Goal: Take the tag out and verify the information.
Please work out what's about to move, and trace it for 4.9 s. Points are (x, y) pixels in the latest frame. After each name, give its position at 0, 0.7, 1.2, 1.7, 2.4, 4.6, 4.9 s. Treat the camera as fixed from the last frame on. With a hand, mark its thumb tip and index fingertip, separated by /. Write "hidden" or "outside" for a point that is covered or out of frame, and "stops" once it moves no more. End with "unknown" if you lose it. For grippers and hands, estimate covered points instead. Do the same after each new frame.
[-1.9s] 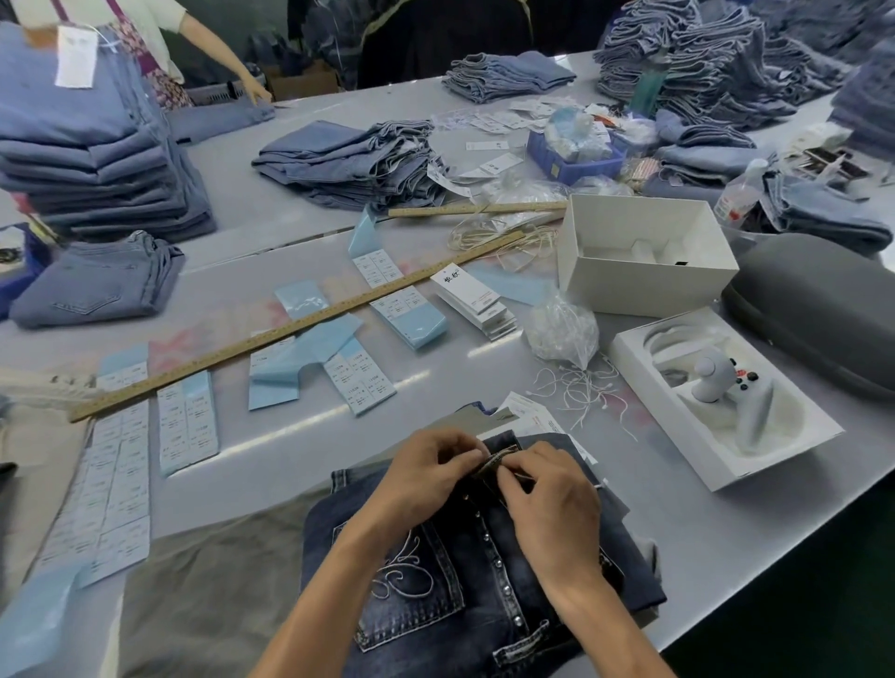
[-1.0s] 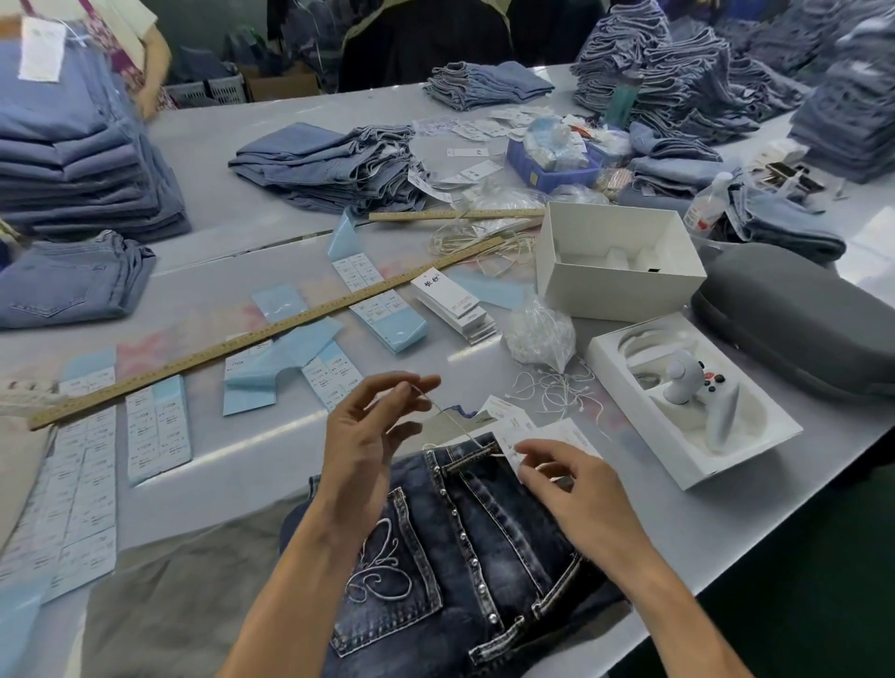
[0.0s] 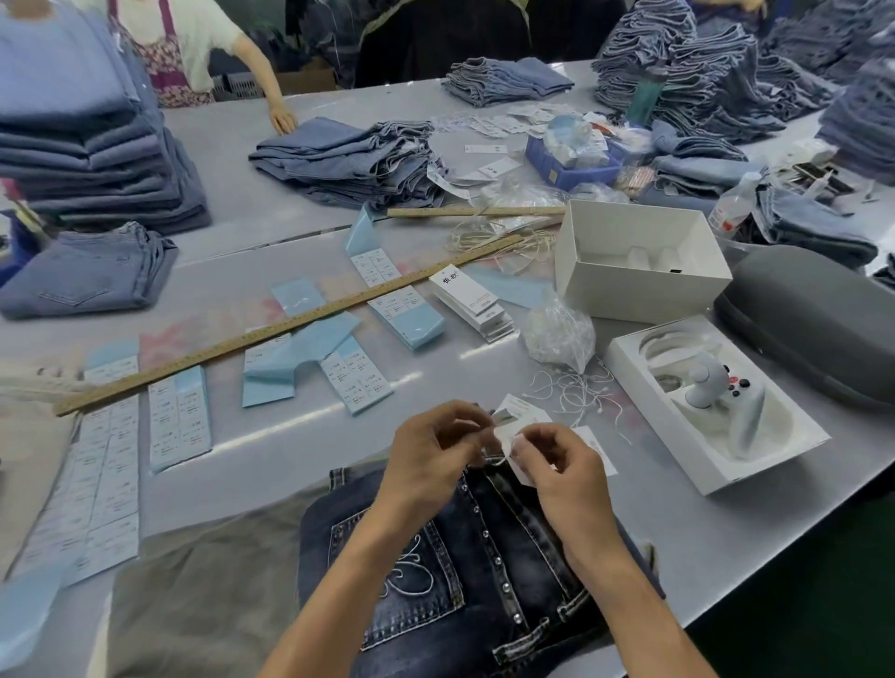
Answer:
blue folded jeans: hidden hidden hidden hidden outside (403, 550) (410, 546)
white tag string: (498, 456) (509, 449) (493, 446) (476, 447) hidden hidden hidden
left hand: (492, 435)/(492, 426) (508, 452)/(503, 429) (521, 451)/(502, 426) (462, 467)/(465, 461) outside (154, 653)/(128, 641) (250, 602)/(206, 556)
right hand: (516, 442)/(515, 439) (515, 447)/(511, 440) (517, 450)/(511, 447) (506, 449)/(501, 418) (226, 555)/(184, 551) (584, 458)/(568, 393) (549, 379)/(559, 314)

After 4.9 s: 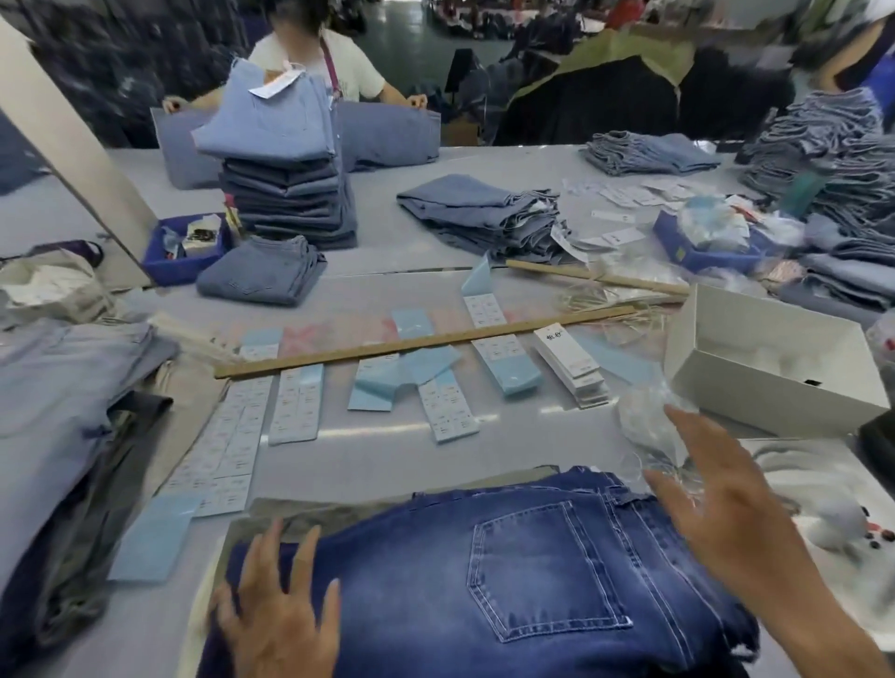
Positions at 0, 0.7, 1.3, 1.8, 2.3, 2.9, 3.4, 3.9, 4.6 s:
blue folded jeans: (475, 587) (448, 608) (428, 607) (416, 613) (404, 605) (413, 612) (413, 620) (414, 622) (431, 577)
left hand: (333, 585)/(307, 532) (428, 549)/(427, 512) (675, 607)/(666, 551) (589, 546)/(605, 567) (634, 600)/(635, 588) (619, 636)/(653, 640) (622, 612)/(611, 636) (613, 604)/(610, 630) (559, 566)/(557, 526)
right hand: (651, 467)/(674, 406) (639, 569)/(673, 530) (630, 675)/(617, 634) outside/(621, 674) (627, 622)/(640, 564) (662, 655)/(671, 661) (651, 655)/(668, 656) (643, 653)/(664, 664) (756, 554)/(772, 521)

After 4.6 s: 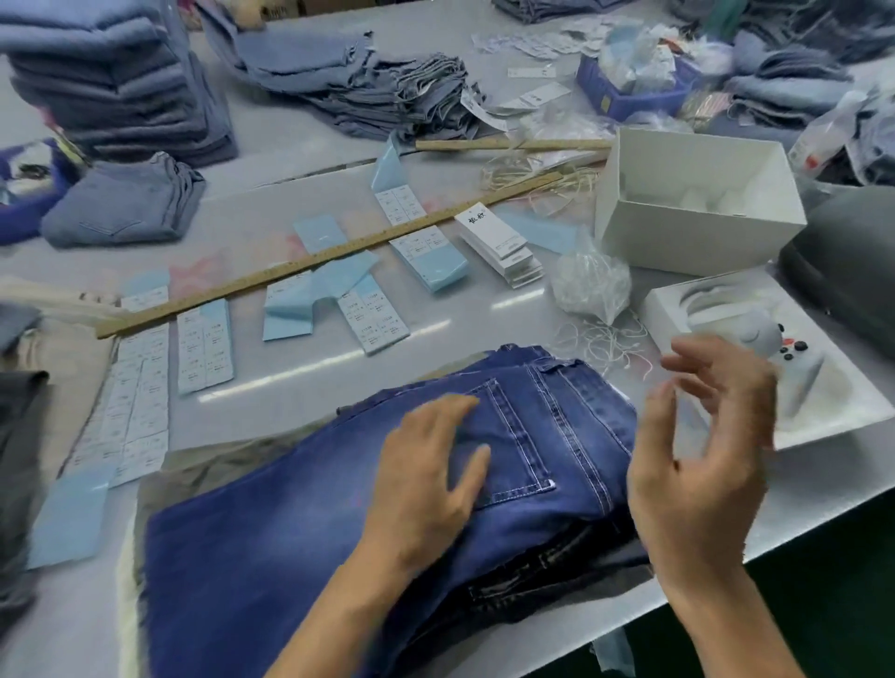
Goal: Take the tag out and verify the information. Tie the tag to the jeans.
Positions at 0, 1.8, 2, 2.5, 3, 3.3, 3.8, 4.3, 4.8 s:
left hand: (477, 444)/(475, 405) (258, 371)/(267, 357) (172, 336)/(181, 322) (237, 391)/(223, 368) (252, 373)/(246, 342) (225, 402)/(230, 371) (280, 310)/(271, 281) (252, 319)/(269, 299) (299, 299)/(325, 289)
right hand: (663, 382)/(677, 344) (338, 306)/(348, 308) (243, 334)/(227, 334) (229, 331)/(215, 330) (329, 266)/(313, 257) (334, 277)/(318, 271) (292, 322)/(280, 302) (399, 283)/(394, 272) (352, 269)/(338, 260)

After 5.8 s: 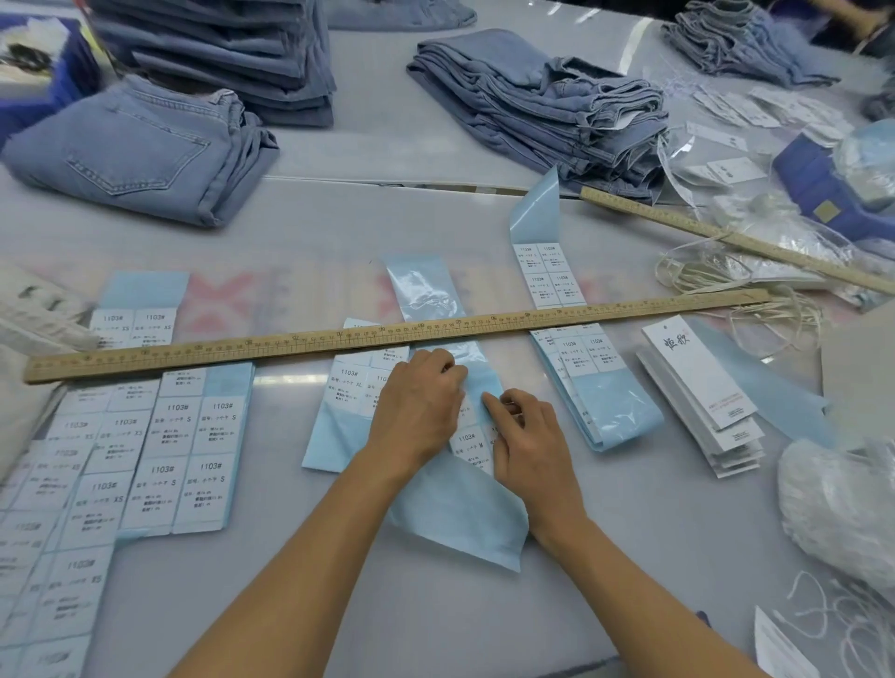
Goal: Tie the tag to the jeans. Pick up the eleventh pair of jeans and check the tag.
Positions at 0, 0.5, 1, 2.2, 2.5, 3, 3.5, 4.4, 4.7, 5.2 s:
white paper hang tag: (699, 370) (699, 370) (699, 370) (699, 370) (699, 370) (699, 370) (699, 370) (726, 388) (829, 392) outside
small printed sticker: hidden hidden hidden (415, 619) outside outside outside outside outside hidden
left hand: (456, 381)/(455, 379) (435, 409)/(446, 407) (445, 388)/(449, 391) (370, 603)/(375, 611) outside outside (719, 455)/(721, 435) (764, 346)/(751, 348) (819, 410)/(823, 414) outside
right hand: (509, 443)/(495, 400) (506, 444)/(493, 400) (507, 438)/(494, 399) (495, 506)/(487, 462) outside outside outside outside outside unknown

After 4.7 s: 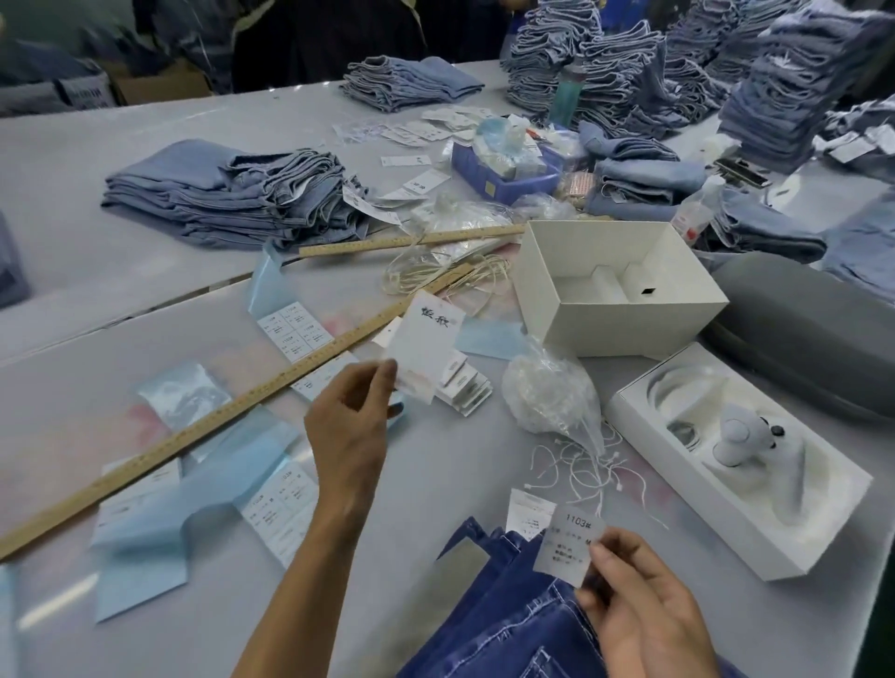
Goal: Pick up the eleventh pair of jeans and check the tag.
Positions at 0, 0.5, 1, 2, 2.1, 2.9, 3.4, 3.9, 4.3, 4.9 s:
white paper hang tag: (420, 345) outside outside outside outside outside outside outside outside outside
small printed sticker: (569, 544) outside outside outside outside outside outside outside outside outside
white tag string: hidden hidden hidden hidden hidden hidden hidden (540, 463) (447, 606) outside
left hand: (391, 367)/(396, 367) outside outside outside outside unknown
right hand: (586, 567)/(586, 549) outside outside outside outside outside (546, 469)/(538, 464) (553, 470)/(554, 476) (493, 640)/(487, 609) outside

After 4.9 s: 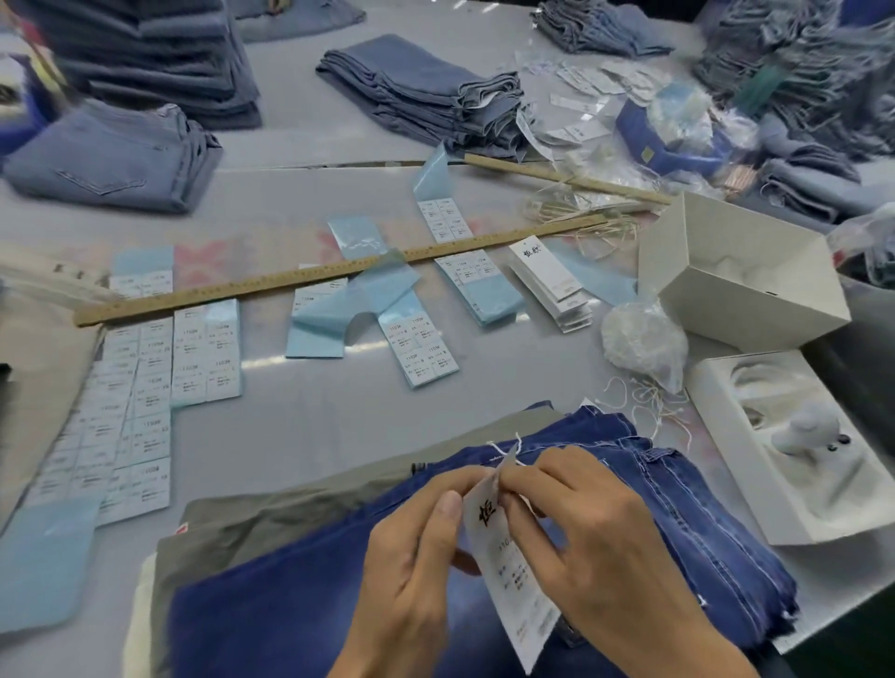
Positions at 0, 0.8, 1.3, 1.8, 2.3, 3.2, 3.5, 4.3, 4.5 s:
blue folded jeans: (482, 573) (482, 573) (482, 573) (500, 560) (514, 560) (515, 563) (543, 541) stops
white paper hang tag: (510, 566) (532, 541) hidden hidden hidden hidden (711, 459) (702, 454) (711, 458)
small printed sticker: (512, 570) (540, 557) hidden hidden hidden hidden hidden hidden hidden
white tag string: (506, 452) (512, 464) (798, 509) hidden hidden (682, 465) (637, 401) (665, 400) (677, 408)
left hand: (455, 495)/(497, 467) (466, 479)/(455, 477) (851, 446)/(840, 444) (675, 452)/(652, 456) (679, 452)/(670, 452) (653, 448)/(654, 452) (596, 369)/(603, 366) (648, 369)/(640, 360) (649, 381)/(656, 369)
right hand: (510, 488)/(501, 483) (537, 501)/(529, 459) (869, 498)/(848, 469) (878, 475)/(862, 455) (689, 486)/(682, 469) (669, 462)/(671, 459) (744, 464)/(735, 439) (693, 445)/(697, 438) (713, 442)/(720, 436)

